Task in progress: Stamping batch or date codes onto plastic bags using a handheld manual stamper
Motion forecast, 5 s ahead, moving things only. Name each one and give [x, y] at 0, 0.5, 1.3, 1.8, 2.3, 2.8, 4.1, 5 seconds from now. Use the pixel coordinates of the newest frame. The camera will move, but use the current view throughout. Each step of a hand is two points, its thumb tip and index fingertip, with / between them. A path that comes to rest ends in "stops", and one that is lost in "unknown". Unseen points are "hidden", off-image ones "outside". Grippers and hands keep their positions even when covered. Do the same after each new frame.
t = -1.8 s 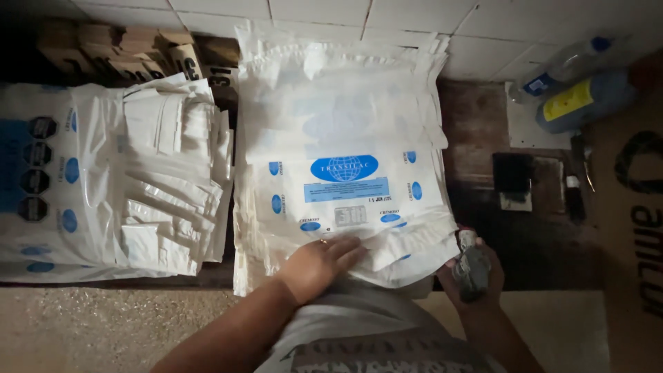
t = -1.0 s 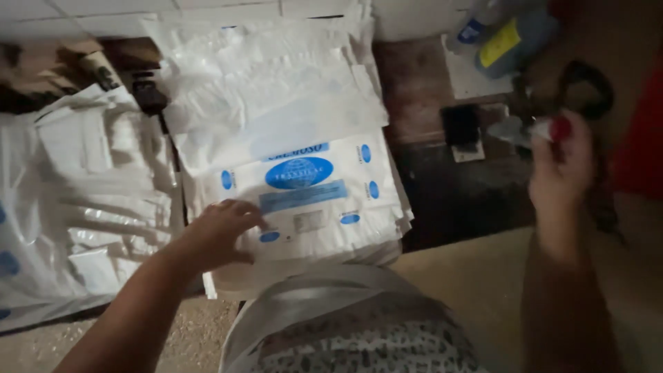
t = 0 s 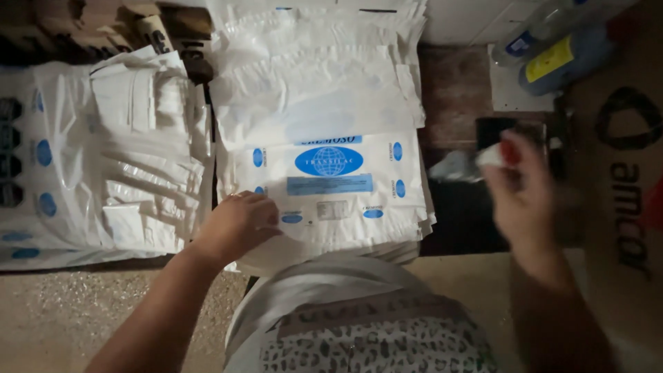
grey date stamper with red knob: [474, 162] [364, 190] [452, 201] [402, 174] [384, 167] [386, 149] [416, 171] [370, 161]
white plastic bag with blue logo: [326, 181] [326, 181] [321, 180] [316, 131] [316, 131] [316, 131] hidden hidden
white plastic bag with blue logo: hidden hidden hidden [321, 186] [321, 186] [323, 183] [316, 115] hidden
white plastic bag with blue logo: hidden hidden hidden hidden hidden hidden [334, 174] [320, 129]
left hand: [277, 233]/[274, 223] [295, 236]/[303, 225] [294, 194]/[296, 193] [335, 184]/[337, 151] [299, 217]/[304, 209] [302, 203]/[306, 195] [316, 205]/[316, 194] [308, 212]/[316, 195]
right hand: [484, 168]/[506, 138] [364, 200]/[370, 172] [469, 210]/[493, 178] [410, 183]/[426, 152] [387, 176]/[400, 146] [392, 159]/[408, 128] [430, 181]/[453, 150] [374, 167]/[386, 139]

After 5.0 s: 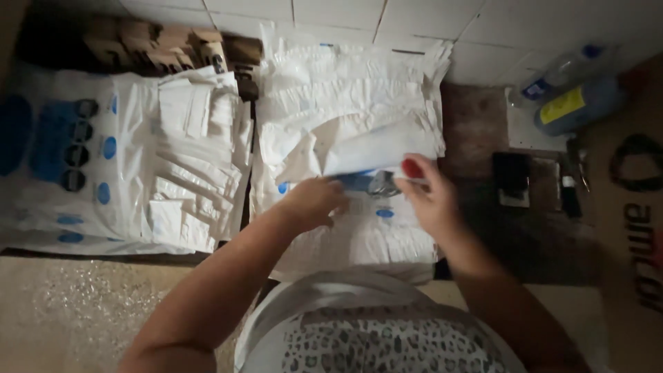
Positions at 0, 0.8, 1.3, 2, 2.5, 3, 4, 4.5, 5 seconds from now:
grey date stamper with red knob: [394, 178] [409, 175] [545, 168] [428, 204] [388, 198] [398, 218] [378, 220] [443, 211] [378, 219]
white plastic bag with blue logo: hidden [351, 199] [349, 199] [345, 134] [345, 134] hidden hidden hidden hidden
white plastic bag with blue logo: hidden hidden hidden [349, 201] [343, 200] [351, 148] hidden hidden hidden
white plastic bag with blue logo: hidden hidden hidden hidden hidden [341, 212] [343, 134] [335, 147] hidden
white plastic bag with blue logo: hidden hidden hidden hidden hidden hidden [342, 211] [341, 213] [332, 153]
left hand: [330, 223]/[339, 207] [309, 230]/[325, 213] [296, 205]/[298, 209] [310, 215]/[321, 204] [287, 224]/[288, 217] [276, 149]/[274, 147] [265, 150]/[241, 128] [293, 226]/[292, 223] [295, 235]/[313, 214]
right hand: [397, 183]/[410, 158] [421, 177]/[434, 154] [558, 174]/[572, 150] [441, 205]/[455, 182] [396, 207]/[408, 181] [406, 226]/[421, 198] [383, 229]/[392, 203] [461, 215]/[476, 188] [384, 226]/[390, 204]

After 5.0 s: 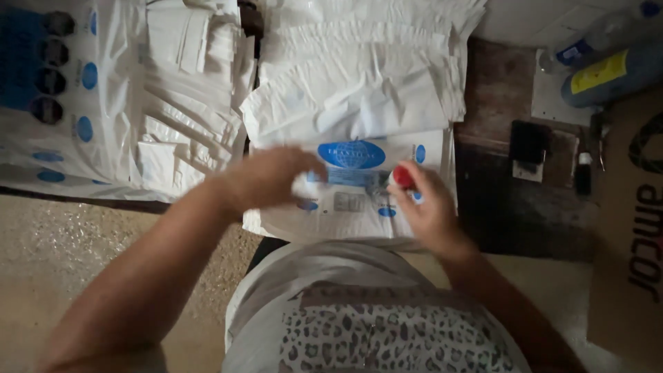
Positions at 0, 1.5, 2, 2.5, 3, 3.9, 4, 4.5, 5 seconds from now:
grey date stamper with red knob: [390, 181] [485, 190] [384, 196] [579, 149] [562, 142] [437, 152] [461, 167] [399, 163] [423, 143]
white plastic bag with blue logo: hidden [347, 181] [345, 101] [345, 101] hidden hidden hidden hidden hidden
white plastic bag with blue logo: hidden hidden [351, 186] [347, 188] [358, 98] [342, 88] [342, 88] hidden hidden
white plastic bag with blue logo: hidden hidden hidden hidden [355, 166] [349, 166] [351, 165] [348, 80] [344, 94]
left hand: [299, 191]/[320, 171] [296, 189]/[299, 187] [315, 194]/[326, 182] [272, 234]/[293, 214] [257, 80]/[260, 83] [301, 183]/[298, 175] [304, 172]/[302, 168] [295, 79]/[292, 82] [316, 183]/[328, 171]
right hand: [394, 189]/[404, 166] [499, 193]/[526, 168] [388, 207]/[398, 183] [593, 155]/[622, 133] [578, 150]/[602, 125] [447, 164]/[472, 136] [465, 176]/[498, 145] [403, 173]/[421, 146] [430, 153]/[453, 124]

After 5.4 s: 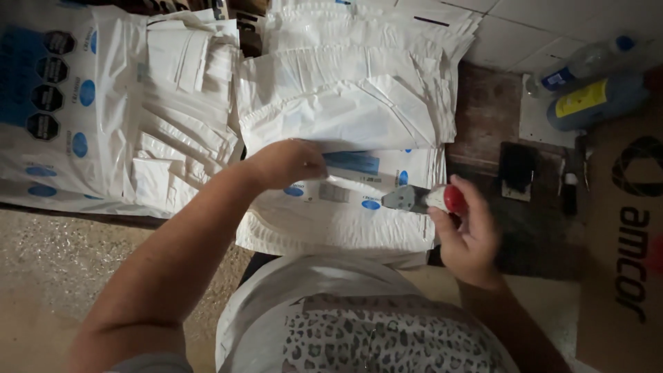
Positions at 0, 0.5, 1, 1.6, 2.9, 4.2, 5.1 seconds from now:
grey date stamper with red knob: [422, 198] [382, 175] [398, 195] [432, 185] [543, 172] [383, 192] [381, 197]
white plastic bag with blue logo: [350, 176] [350, 125] hidden hidden hidden hidden hidden
white plastic bag with blue logo: hidden [349, 184] [355, 139] [341, 126] hidden hidden hidden
white plastic bag with blue logo: hidden hidden [336, 193] [344, 184] [353, 121] hidden hidden
white plastic bag with blue logo: hidden hidden hidden hidden [340, 187] [345, 108] hidden
left hand: [322, 172]/[322, 174] [324, 205]/[339, 189] [322, 150]/[318, 143] [321, 200]/[322, 192] [267, 220]/[293, 195] [284, 218]/[308, 193] [298, 216]/[314, 187]
right hand: [433, 210]/[458, 181] [384, 183]/[396, 158] [404, 204]/[422, 176] [443, 194]/[467, 163] [555, 179]/[575, 156] [385, 202]/[396, 177] [384, 206]/[396, 180]

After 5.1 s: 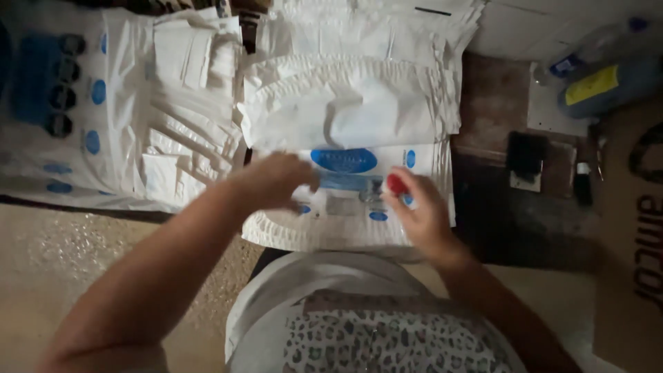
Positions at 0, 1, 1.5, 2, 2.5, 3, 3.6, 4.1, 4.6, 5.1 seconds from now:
grey date stamper with red knob: [383, 188] [459, 197] [418, 202] [422, 162] [568, 158] [549, 157] [392, 183] [454, 177] [381, 176] [418, 179]
white plastic bag with blue logo: [344, 186] [344, 183] [353, 113] [342, 108] [342, 108] [342, 108] hidden hidden hidden hidden
white plastic bag with blue logo: hidden hidden [344, 179] [344, 179] [344, 179] [346, 174] [357, 115] [342, 110] hidden hidden
white plastic bag with blue logo: hidden hidden hidden hidden hidden hidden [343, 179] [344, 178] [343, 116] hidden
white plastic bag with blue logo: hidden hidden hidden hidden hidden hidden hidden hidden [344, 180] [350, 138]
left hand: [302, 208]/[317, 179] [264, 214]/[277, 202] [270, 98]/[257, 93] [319, 254]/[342, 249] [284, 211]/[288, 198] [284, 189]/[283, 187] [294, 144]/[297, 119] [298, 181]/[301, 181] [318, 173]/[325, 153] [313, 144]/[312, 137]
right hand: [386, 196]/[397, 170] [476, 205]/[499, 179] [431, 211]/[448, 182] [436, 168]/[453, 144] [583, 165]/[605, 141] [565, 163]/[586, 142] [392, 192]/[406, 164] [465, 187]/[493, 156] [381, 183]/[391, 158] [429, 187]/[448, 157]

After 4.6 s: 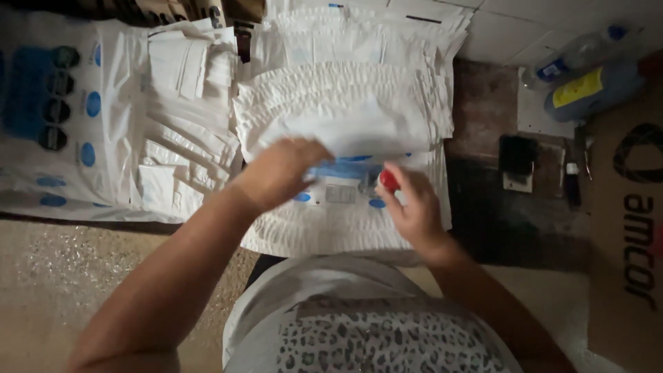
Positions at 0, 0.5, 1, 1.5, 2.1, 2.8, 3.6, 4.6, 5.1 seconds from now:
grey date stamper with red knob: [379, 182] [416, 185] [424, 176] [380, 191] [418, 194] [553, 159] [531, 151] [389, 181] [403, 201]
white plastic bag with blue logo: [342, 186] [346, 145] [340, 125] hidden hidden hidden hidden hidden hidden
white plastic bag with blue logo: hidden [339, 194] [345, 189] [362, 121] [345, 119] hidden hidden hidden hidden
white plastic bag with blue logo: hidden hidden hidden [344, 188] [351, 174] [368, 103] [368, 103] hidden hidden
white plastic bag with blue logo: hidden hidden hidden hidden hidden [348, 188] [354, 157] [345, 118] hidden
white plastic bag with blue logo: hidden hidden hidden hidden hidden hidden [358, 190] [358, 190] [356, 121]
left hand: [316, 180]/[323, 160] [311, 151]/[309, 145] [315, 205]/[318, 196] [314, 118]/[314, 104] [317, 173]/[319, 169] [274, 220]/[288, 201] [291, 145]/[279, 144] [290, 214]/[308, 193] [284, 129]/[280, 118]
right hand: [379, 189]/[389, 165] [426, 192]/[444, 163] [432, 184]/[452, 157] [385, 196]/[395, 172] [431, 201]/[451, 172] [562, 167]/[583, 144] [553, 158]/[581, 133] [394, 187]/[405, 162] [410, 209]/[426, 181]

